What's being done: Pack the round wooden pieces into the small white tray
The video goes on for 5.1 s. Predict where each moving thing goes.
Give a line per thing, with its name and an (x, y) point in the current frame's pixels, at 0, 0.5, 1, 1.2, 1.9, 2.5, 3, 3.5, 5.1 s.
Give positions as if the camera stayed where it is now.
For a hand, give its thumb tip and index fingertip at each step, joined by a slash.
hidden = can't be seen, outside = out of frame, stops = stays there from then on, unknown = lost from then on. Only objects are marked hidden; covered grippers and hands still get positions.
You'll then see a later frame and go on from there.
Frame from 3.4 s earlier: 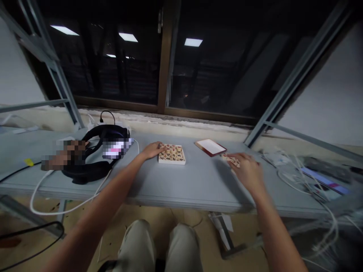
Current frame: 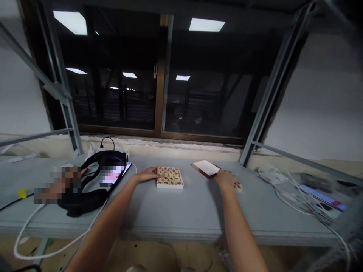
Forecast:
round wooden piece: hidden (173, 172) (169, 178) hidden hidden hidden hidden hidden hidden
right hand: (218, 176)/(219, 176) (174, 170)/(175, 170) (167, 177)/(167, 178) (187, 165)/(185, 165) (222, 177)/(219, 177) (174, 179)/(174, 178) (183, 171)/(182, 172) unknown

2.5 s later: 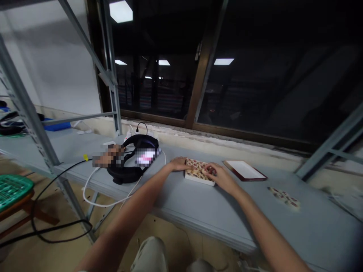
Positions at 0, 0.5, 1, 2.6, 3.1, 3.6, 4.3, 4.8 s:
round wooden piece: hidden hidden hidden (272, 210) (188, 169) (192, 172) hidden hidden
round wooden piece: hidden hidden hidden hidden hidden hidden (263, 195) (220, 177)
left hand: (196, 168)/(191, 163) (196, 168)/(191, 163) (196, 165)/(190, 163) (194, 164)/(189, 162) (190, 164)/(187, 161) (192, 167)/(187, 167) stops
right hand: (204, 172)/(204, 171) (216, 166)/(214, 167) unknown

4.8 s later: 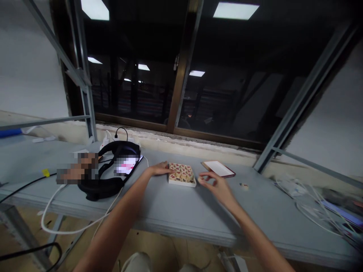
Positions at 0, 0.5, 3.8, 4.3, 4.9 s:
printed box lid: (218, 168) (218, 168) (218, 173) (191, 167) (181, 174)
left hand: (176, 172)/(171, 169) (177, 172)/(171, 167) (174, 161)/(172, 154) (183, 158)/(182, 151) (169, 168)/(171, 159)
right hand: (201, 180)/(200, 177) (210, 181)/(207, 176) (222, 179)/(224, 180) (201, 157)/(195, 159) (183, 165)/(185, 160)

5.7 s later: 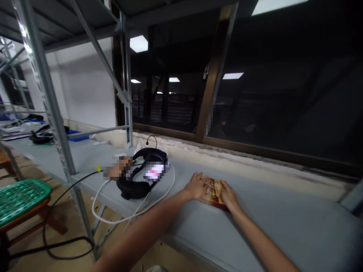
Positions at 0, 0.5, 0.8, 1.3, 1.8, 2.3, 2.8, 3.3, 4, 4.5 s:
printed box lid: (212, 192) (214, 192) (214, 191) (265, 176) (273, 197) stops
round wooden piece: hidden hidden hidden hidden hidden hidden hidden hidden (223, 190) (233, 193)
left hand: (208, 186)/(212, 181) (192, 168)/(192, 168) (193, 175)/(194, 176) (193, 176)/(194, 176) unknown
right hand: (220, 184)/(217, 178) (223, 184)/(223, 183) (220, 183)/(221, 182) (269, 174)/(289, 167) (235, 181)/(231, 174) (222, 182)/(222, 181) (229, 182)/(230, 178) (225, 184)/(225, 184) (222, 191)/(219, 190) (231, 193)/(234, 193)

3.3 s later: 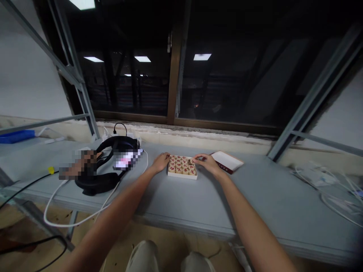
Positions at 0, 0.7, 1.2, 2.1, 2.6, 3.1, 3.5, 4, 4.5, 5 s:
round wooden piece: hidden (192, 165) (200, 166) (201, 168) hidden hidden hidden hidden hidden hidden
right hand: (193, 160)/(194, 160) (190, 167)/(189, 166) (199, 166)/(202, 165) (198, 168)/(199, 168) (191, 159)/(189, 155) (191, 157)/(190, 155) (202, 159)/(202, 158) (188, 164)/(184, 161) (190, 164)/(184, 161) (193, 161)/(191, 156)

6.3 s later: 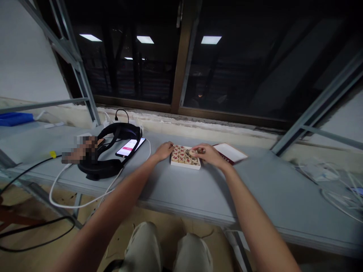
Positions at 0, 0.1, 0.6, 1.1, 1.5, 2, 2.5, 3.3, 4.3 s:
round wooden piece: (193, 152) (202, 149) (212, 154) hidden hidden hidden hidden hidden hidden
round wooden piece: hidden hidden hidden hidden (199, 154) (213, 158) hidden hidden hidden
right hand: (194, 154)/(192, 152) (201, 152)/(201, 149) (209, 157)/(209, 155) (191, 162)/(186, 157) (197, 155)/(197, 154) (213, 162)/(210, 159) (200, 151)/(198, 145) (201, 152)/(197, 146) (207, 151)/(207, 152)

